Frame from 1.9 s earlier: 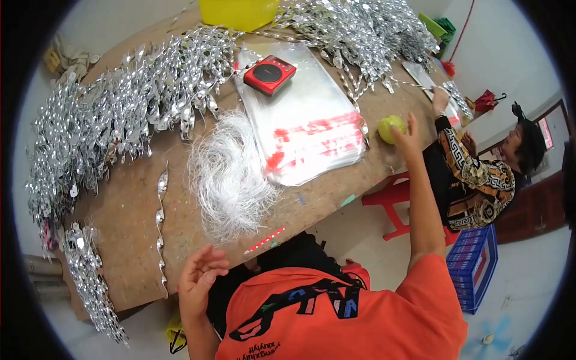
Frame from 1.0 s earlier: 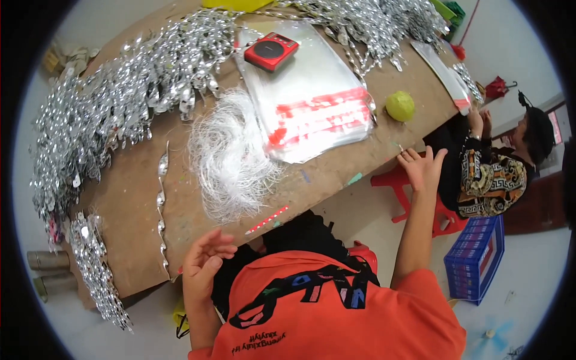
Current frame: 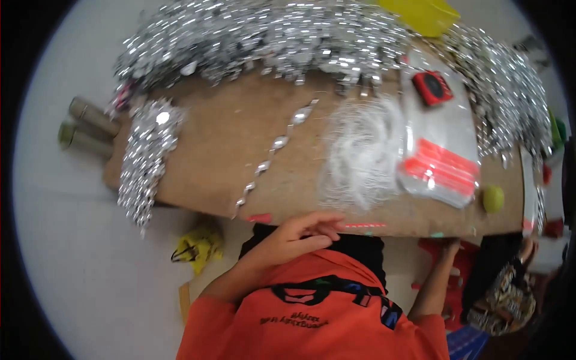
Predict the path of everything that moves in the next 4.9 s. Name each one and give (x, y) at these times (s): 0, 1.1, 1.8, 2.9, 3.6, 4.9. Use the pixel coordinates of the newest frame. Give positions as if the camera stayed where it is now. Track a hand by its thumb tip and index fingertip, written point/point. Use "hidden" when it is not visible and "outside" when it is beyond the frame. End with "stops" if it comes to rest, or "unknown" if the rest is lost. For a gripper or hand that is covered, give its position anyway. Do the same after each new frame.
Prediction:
left hand: (323, 238)/(335, 213) (312, 213)/(321, 190) (410, 290)/(446, 259) (438, 288)/(451, 277) (422, 270)/(422, 262) (427, 289)/(422, 285)
right hand: (459, 228)/(454, 220) (488, 204)/(473, 177) (479, 224)/(461, 192) (437, 261)/(430, 252) (425, 268)/(458, 244) (432, 281)/(437, 258)

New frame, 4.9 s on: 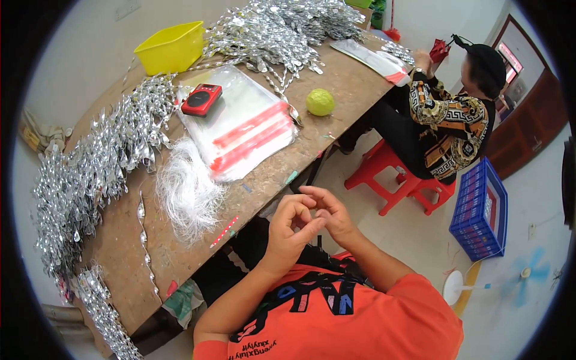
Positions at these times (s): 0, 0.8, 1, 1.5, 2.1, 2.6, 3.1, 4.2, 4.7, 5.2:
silver spiral rod: (144, 240) (144, 240) (144, 240) (144, 240) (144, 240) (144, 240) (145, 213) (183, 259) (185, 252) (180, 245)
thin white string: hidden hidden hidden hidden hidden hidden hidden (145, 214) (125, 218) (136, 219)
left hand: (319, 219)/(310, 220) (320, 217)/(328, 221) (333, 229)/(327, 222) (351, 244)/(348, 202) (310, 213)/(321, 203) (144, 229)/(136, 224) (147, 215)/(141, 215) (135, 217)/(138, 199) (122, 229)/(115, 211) (136, 229)/(130, 214)
right hand: (318, 209)/(307, 190) (337, 184)/(316, 184) (329, 185)/(299, 193) (328, 185)/(297, 184) (334, 200)/(331, 193) (253, 143)/(248, 146) (207, 184)/(201, 184) (178, 231)/(174, 232) (177, 218)/(171, 218) (171, 211)/(170, 214)

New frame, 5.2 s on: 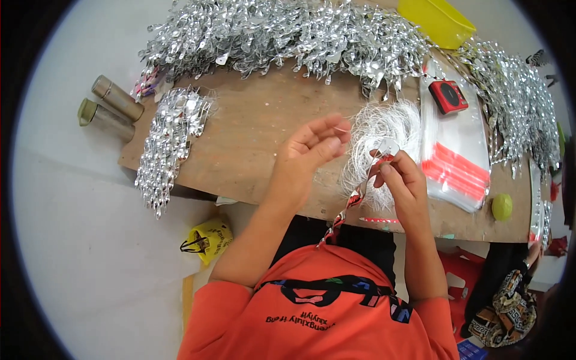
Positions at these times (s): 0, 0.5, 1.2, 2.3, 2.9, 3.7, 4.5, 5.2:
silver spiral rod: (355, 198) (360, 198) (356, 203) (373, 195) (370, 192) (351, 233) (341, 232) (338, 232)
thin white string: (343, 131) (358, 161) (376, 161) (397, 134) (388, 134) (351, 215) (357, 205) (362, 202)
left hand: (335, 141)/(337, 117) (349, 161)/(354, 155) (375, 179)/(371, 161) (381, 120)/(381, 122) (386, 135)/(386, 118) (349, 236)/(356, 225) (348, 215)/(350, 217) (355, 208)/(359, 205)
right hand: (383, 167)/(376, 166) (389, 168)/(379, 157) (388, 168)/(383, 161) (408, 148)/(409, 132) (408, 144)/(396, 140) (353, 214)/(347, 209) (358, 211)/(352, 205) (368, 207)/(361, 197)

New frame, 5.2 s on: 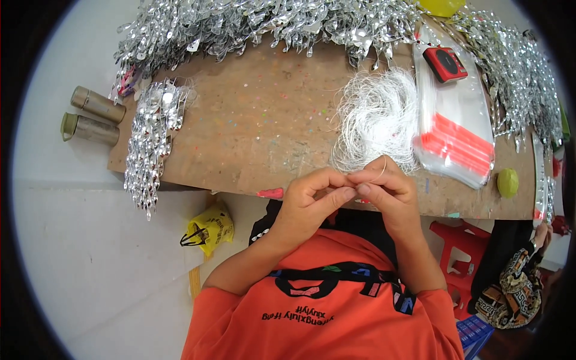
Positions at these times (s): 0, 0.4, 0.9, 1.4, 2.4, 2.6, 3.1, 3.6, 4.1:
silver spiral rod: (331, 219) (333, 221) (332, 220) (328, 220) (273, 234) (272, 232) (270, 229) (273, 226) (321, 217)
right hand: (361, 189)/(353, 179) (363, 192)/(353, 181) (369, 184)/(353, 179) (369, 179)/(357, 174) (368, 183)/(370, 177) (364, 184)/(364, 181) (360, 185)/(361, 182) (360, 182)/(359, 172) (364, 186)/(361, 177)

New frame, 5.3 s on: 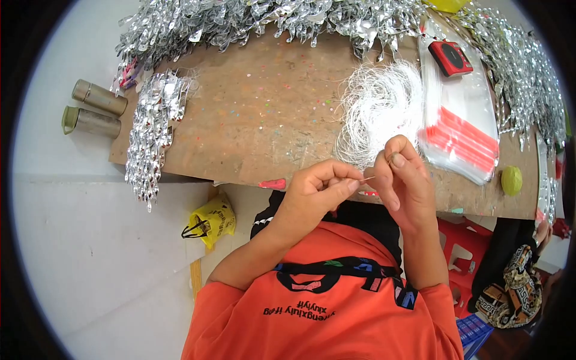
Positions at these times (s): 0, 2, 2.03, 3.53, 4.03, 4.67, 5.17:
silver spiral rod: (331, 213) (140, 145) (140, 144) hidden hidden hidden hidden
silver spiral rod: hidden hidden hidden (216, 136) (301, 175) (307, 155) (330, 156)
thin white string: hidden hidden hidden (345, 160) (358, 156) (341, 152) (357, 150)
left hand: (354, 182)/(358, 179) (145, 128)/(138, 121) (145, 130)/(138, 122) (233, 139)/(228, 108) (314, 154)/(324, 148) (333, 148)/(332, 149) (332, 161)/(340, 163)
right hand: (394, 156)/(391, 160) (405, 86)/(403, 80) (403, 81)/(402, 74) (356, 171)/(354, 168) (364, 154)/(363, 152) (350, 159)/(350, 153) (365, 156)/(367, 154)

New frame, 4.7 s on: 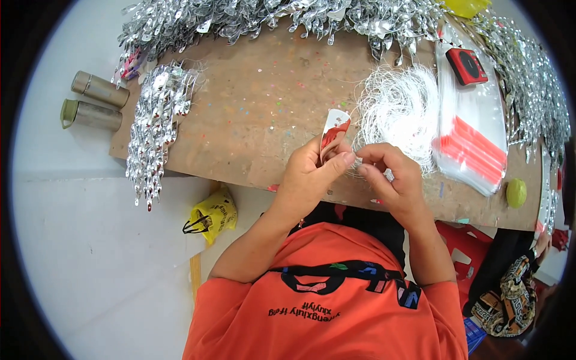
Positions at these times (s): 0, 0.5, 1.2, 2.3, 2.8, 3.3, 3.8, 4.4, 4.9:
silver spiral rod: (322, 162) (346, 165) (352, 177) (341, 218) (328, 186) (288, 183) (295, 197) (276, 206) (285, 203)
thin white string: (357, 160) (376, 162) (376, 159) (379, 147) (396, 158) (340, 155) (339, 171) (368, 174) (371, 175)
left hand: (350, 156)/(348, 156) (350, 172)/(356, 171) (359, 186)/(361, 165) (373, 159)/(373, 153) (366, 180)/(382, 158) (283, 191)/(296, 169) (292, 203)/(305, 187) (355, 187)/(358, 178) (363, 183)/(363, 177)
right hand: (366, 168)/(366, 162) (384, 169)/(387, 167) (382, 166)/(385, 163) (389, 168)/(385, 149) (412, 148)/(405, 145) (391, 142)/(384, 141) (386, 140)/(378, 139) (389, 169)/(383, 166) (385, 180)/(382, 169)

